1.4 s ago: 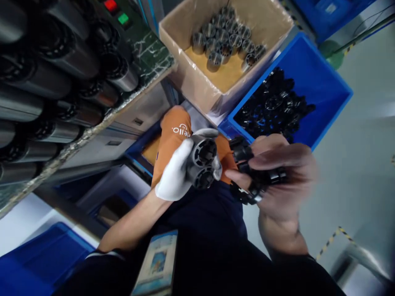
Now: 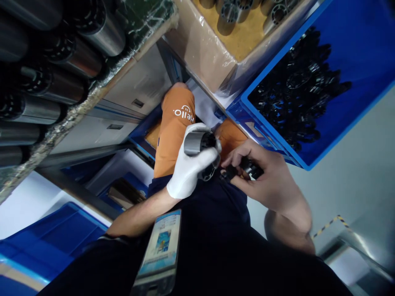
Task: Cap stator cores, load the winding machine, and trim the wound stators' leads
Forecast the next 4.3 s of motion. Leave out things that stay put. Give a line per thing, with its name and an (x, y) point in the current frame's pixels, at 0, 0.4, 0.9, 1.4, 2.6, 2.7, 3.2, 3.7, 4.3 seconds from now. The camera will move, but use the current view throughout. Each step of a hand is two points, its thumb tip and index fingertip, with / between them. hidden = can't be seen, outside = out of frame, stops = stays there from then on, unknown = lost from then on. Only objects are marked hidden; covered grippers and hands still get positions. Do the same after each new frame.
pair of steel stator cores: (201, 153) (198, 149) (198, 150) (193, 155) (213, 159) (208, 164) (201, 161) (201, 164) (190, 157)
handful of black plastic end caps: (243, 170) (249, 171) (239, 180) (229, 180) (299, 109) (302, 109) (316, 111) (252, 171) (251, 174)
left hand: (213, 143)/(206, 132) (180, 118)/(203, 127) (190, 119)/(214, 126) (180, 122)/(200, 126) (206, 137)/(222, 146) (204, 137)/(218, 150) (195, 133)/(211, 142) (193, 146)/(212, 137) (199, 157)/(198, 137)
right hand: (230, 173)/(237, 168) (230, 178)/(237, 171) (206, 184)/(210, 163) (197, 190)/(205, 168) (279, 106)/(273, 102) (286, 106)/(282, 99) (291, 110)/(295, 98) (209, 180)/(225, 140) (219, 174)/(226, 169)

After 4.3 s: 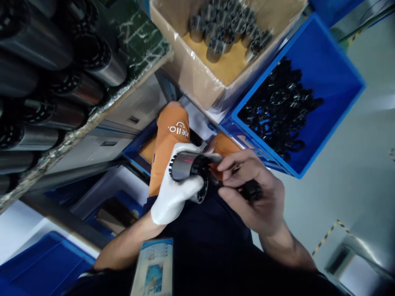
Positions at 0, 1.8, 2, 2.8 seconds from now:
pair of steel stator cores: (190, 174) (109, 218) outside outside
left hand: (199, 176)/(197, 154) (125, 232)/(124, 196) (24, 234)/outside outside

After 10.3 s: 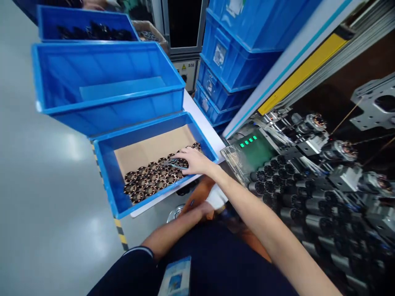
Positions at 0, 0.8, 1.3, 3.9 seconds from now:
copper-wound stator: (314, 123) (314, 123) (314, 123) (262, 141)
copper-wound stator: (343, 150) (343, 150) (343, 150) (275, 148)
right hand: (183, 172)/(172, 160) (225, 261)/(223, 238) outside/(387, 186) (270, 150)/(268, 147)

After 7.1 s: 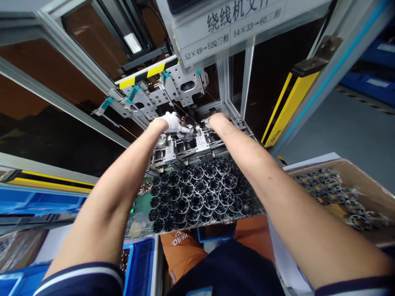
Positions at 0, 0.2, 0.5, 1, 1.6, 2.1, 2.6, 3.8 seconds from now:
copper-wound stator: (181, 122) (163, 140) (116, 187) (129, 225) (138, 204) (128, 207) (131, 205) (131, 205)
copper-wound stator: hidden hidden (216, 121) (126, 199) (148, 200) stops
steel stator core with black caps: hidden hidden hidden hidden (213, 186) (213, 186) (199, 192) (164, 160)
steel stator core with black caps: hidden hidden hidden hidden hidden (191, 205) (193, 208) (161, 161)

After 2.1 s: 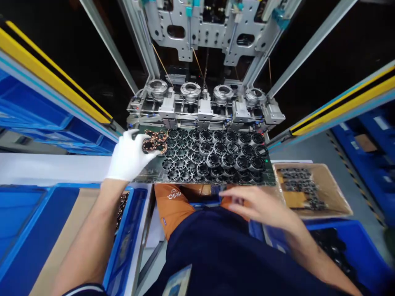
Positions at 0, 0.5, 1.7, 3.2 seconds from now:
steel stator core with black caps: (213, 160) (196, 160) (172, 117) (192, 147)
steel stator core with black caps: (228, 160) (233, 161) (215, 105) (259, 133)
left hand: (161, 152)/(153, 139) (214, 166)/(211, 164) (182, 112)/(172, 92) (219, 165)/(211, 122)
right hand: (228, 204)/(220, 195) (233, 169)/(234, 167) (210, 114)/(215, 98) (256, 144)/(256, 117)

